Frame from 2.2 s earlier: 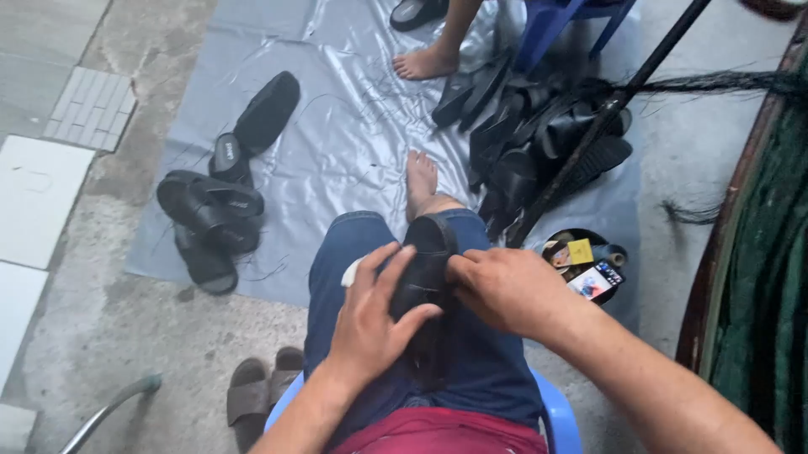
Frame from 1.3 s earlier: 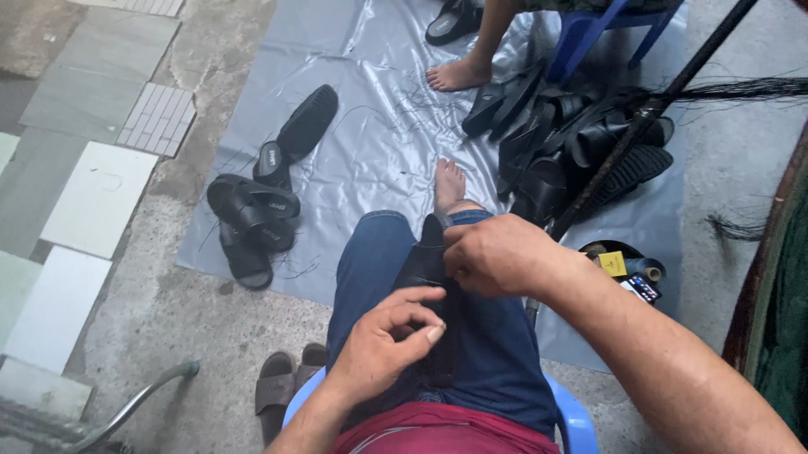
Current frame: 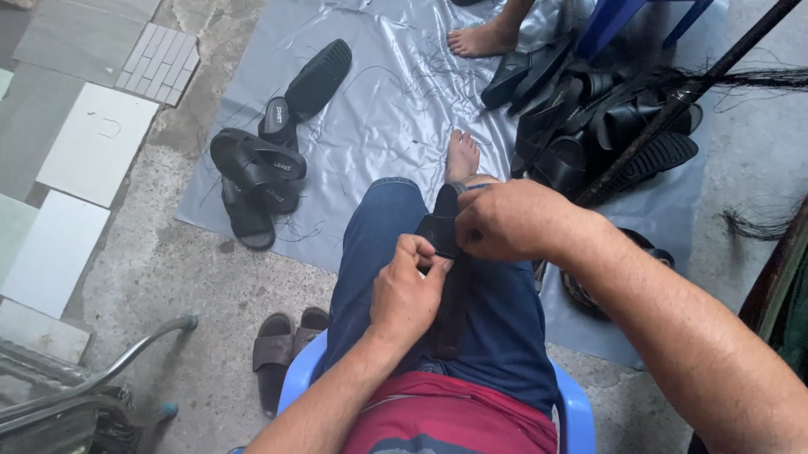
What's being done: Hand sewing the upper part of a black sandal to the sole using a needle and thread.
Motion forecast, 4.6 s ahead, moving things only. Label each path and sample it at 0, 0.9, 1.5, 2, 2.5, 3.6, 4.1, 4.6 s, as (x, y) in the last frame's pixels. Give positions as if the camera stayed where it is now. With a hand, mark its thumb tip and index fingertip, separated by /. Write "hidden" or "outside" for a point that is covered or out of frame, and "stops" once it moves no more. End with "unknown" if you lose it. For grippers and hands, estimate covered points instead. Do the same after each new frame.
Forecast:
black slide sandal: (447, 269) (437, 257) (441, 241) (438, 244) (432, 251) (447, 261) (445, 264) (454, 287)
brass-tipped sewing awl: hidden (534, 246) (508, 249) (500, 265) hidden (509, 253) (510, 255) (513, 268)
black sewing thread: hidden (469, 250) (465, 246) (464, 269) hidden (465, 251) (460, 252) hidden
left hand: (439, 263)/(427, 256) (441, 273)/(432, 247) (453, 250)/(462, 247) (450, 269)/(457, 265) (444, 279)/(452, 266) (439, 283)/(431, 266) (436, 274)/(441, 263) (273, 245)/(247, 234)
right hand: (470, 244)/(467, 245) (539, 263)/(494, 239) (470, 251)/(465, 245) (475, 267)/(482, 264) (641, 223)/(653, 190) (479, 246)/(474, 244) (477, 247)/(474, 245) (490, 257)/(483, 255)

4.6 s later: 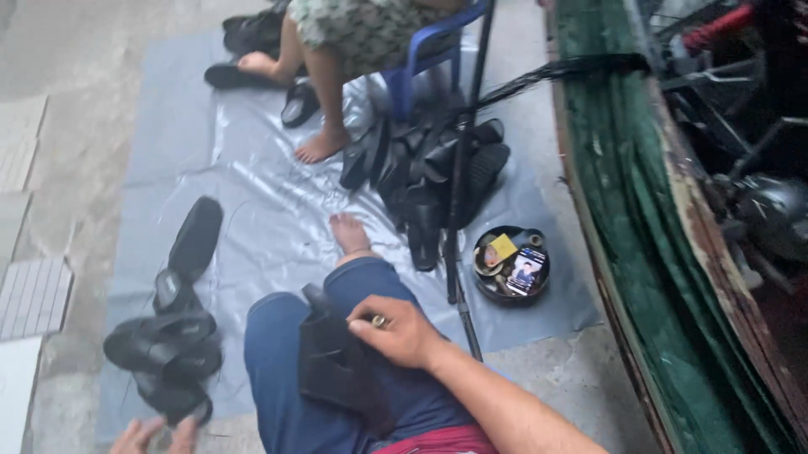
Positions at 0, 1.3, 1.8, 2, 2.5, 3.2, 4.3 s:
black slide sandal: (338, 363) (341, 379) (339, 382) (341, 376) (344, 359) (323, 348) (327, 345)
brass-tipped sewing awl: (377, 322) (381, 409) (376, 403) (379, 406) (384, 383) (404, 362) (370, 310)
left hand: (190, 416)/(158, 421) (339, 332)/(334, 348) (325, 331)/(321, 326) (327, 337)/(318, 323) (328, 335)/(325, 316) (342, 364)/(306, 304) (334, 329)/(317, 281)
right hand: (354, 323)/(351, 324) (365, 415)/(367, 357) (359, 409)/(357, 356) (365, 408)/(359, 356) (367, 384)/(362, 339) (387, 380)/(371, 356) (370, 316)/(351, 306)

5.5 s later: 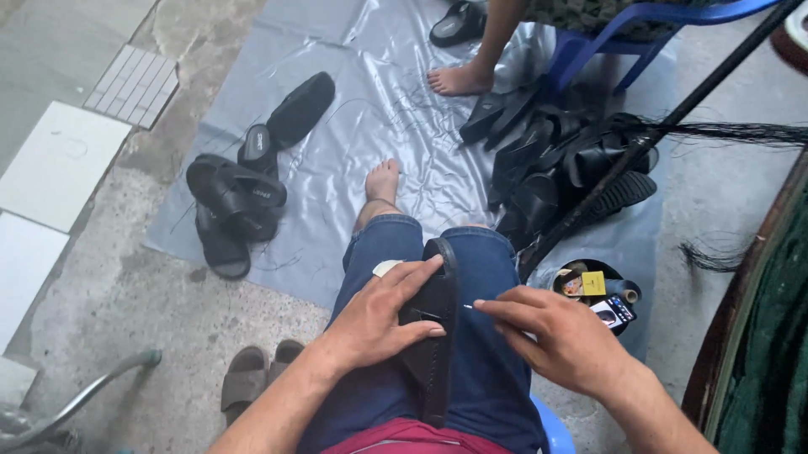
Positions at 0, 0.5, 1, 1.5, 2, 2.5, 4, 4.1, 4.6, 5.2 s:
brass-tipped sewing awl: (495, 317) (474, 304) (469, 302) (496, 305) (513, 283) (479, 298) hidden hidden (469, 301) hidden
right hand: (500, 329)/(474, 306) (482, 313)/(456, 298) (484, 314)/(452, 296) (462, 329)/(471, 299) (484, 279)/(479, 273) (493, 316)/(463, 289) (477, 316)/(457, 293) (476, 315)/(454, 296) (472, 304)/(454, 292) (461, 303)/(459, 290)

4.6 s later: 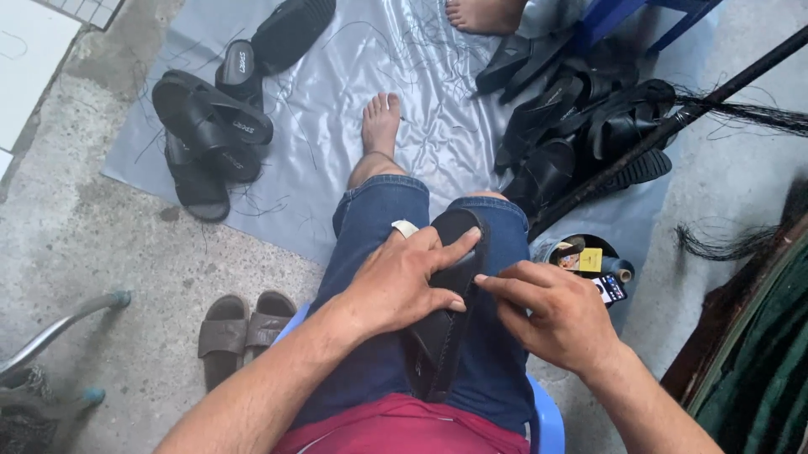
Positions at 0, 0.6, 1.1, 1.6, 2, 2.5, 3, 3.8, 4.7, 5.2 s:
black slide sandal: (444, 313) (445, 315) (438, 334) (460, 326) (457, 322) (444, 325) (448, 319) (446, 321) (452, 319) (453, 311)
brass-tipped sewing awl: (495, 293) hidden hidden hidden hidden hidden hidden hidden (518, 326) (498, 312)
left hand: (459, 307)/(477, 232) (462, 306)/(474, 236) (369, 332)/(371, 309) (346, 313)/(358, 287) (440, 317)/(446, 309) (435, 323)/(413, 306) (433, 309)/(409, 293) (433, 318)/(442, 278) (455, 307)/(465, 299) (455, 330)/(460, 320)
right hand: (497, 295)/(479, 281) (483, 291)/(483, 276) (487, 304)/(484, 301) (503, 298)/(499, 296) (489, 294)/(495, 291) (476, 287)/(476, 287) (477, 282)/(474, 281) (495, 301)/(477, 291) (481, 328)/(476, 308) (474, 313)/(478, 316)

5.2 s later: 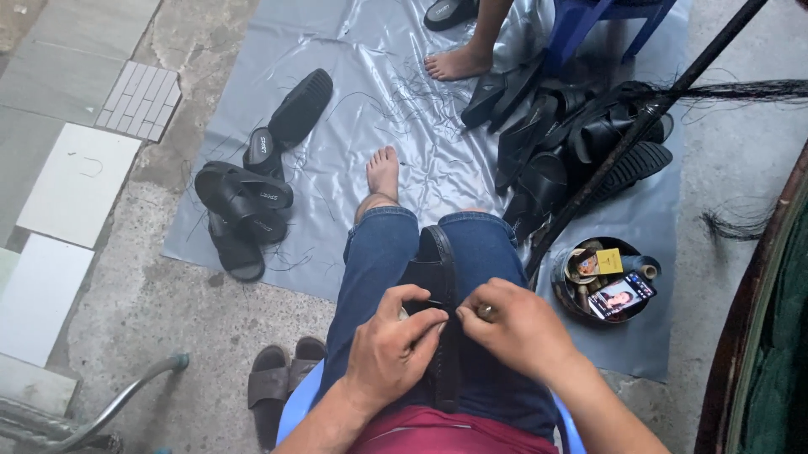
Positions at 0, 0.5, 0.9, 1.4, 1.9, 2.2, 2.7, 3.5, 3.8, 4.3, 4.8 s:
black slide sandal: (438, 313) (434, 311) (426, 315) (426, 315) (425, 316) (422, 317) (417, 319) (430, 308) (431, 310) (432, 315) (436, 319)
brass-tipped sewing awl: (485, 310) (491, 308) (497, 306) (495, 292) (493, 311) (491, 313) (472, 288) (470, 295) (468, 292) hidden hidden
black sewing thread: (451, 311) (455, 303) (459, 296) (455, 286) (437, 306) (436, 309) (433, 294) hidden hidden hidden hidden
left hand: (440, 328)/(443, 318) (423, 334)/(428, 315) (393, 347)/(394, 334) (409, 354)/(411, 324) (410, 337)/(416, 317) (399, 342)/(413, 322) (324, 319)/(317, 289) (444, 312)/(435, 248) (445, 310)/(436, 246) (449, 306)/(445, 242) (450, 306)/(453, 243)
right hand: (463, 315)/(468, 317) (605, 270)/(593, 244) (471, 301)/(470, 297) (469, 290)/(465, 288) (457, 308)/(455, 302) (455, 310)/(453, 303) (439, 287)/(438, 296) (483, 308)/(454, 285) (481, 303)/(453, 282) (479, 305)/(458, 278) (478, 308)/(462, 279)

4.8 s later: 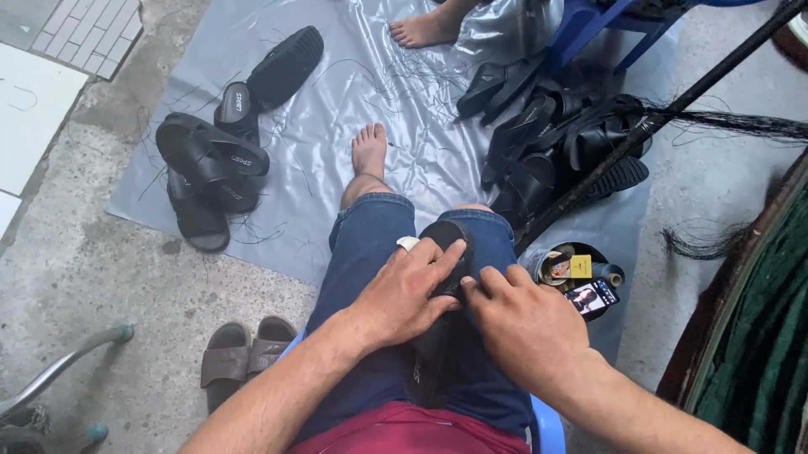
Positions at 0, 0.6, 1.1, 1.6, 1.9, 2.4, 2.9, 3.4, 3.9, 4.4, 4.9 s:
black slide sandal: (436, 318) (437, 327) (435, 314) (440, 317) (451, 318) (449, 323) (452, 319) (447, 322) (449, 311) (447, 317) (459, 329)
black sewing thread: hidden hidden hidden hidden hidden hidden hidden hidden hidden (484, 289) (503, 281)
left hand: (451, 305)/(465, 242) (449, 294)/(463, 247) (424, 330)/(410, 279) (425, 383)/(430, 380) (454, 332)/(458, 327) (438, 319)/(418, 299) (447, 318)/(432, 315) (443, 326)/(443, 298) (474, 317)/(452, 255) (472, 326)/(451, 265) (489, 293)/(498, 280)
right hand: (485, 312)/(470, 280) (470, 292)/(465, 279) (486, 291)/(477, 289) (487, 294)/(484, 292) (485, 293)/(483, 289) (482, 288)/(467, 289) (471, 285)/(480, 286) (500, 308)/(467, 298) (520, 290)/(508, 290) (544, 302)/(501, 271) (555, 305)/(511, 272)

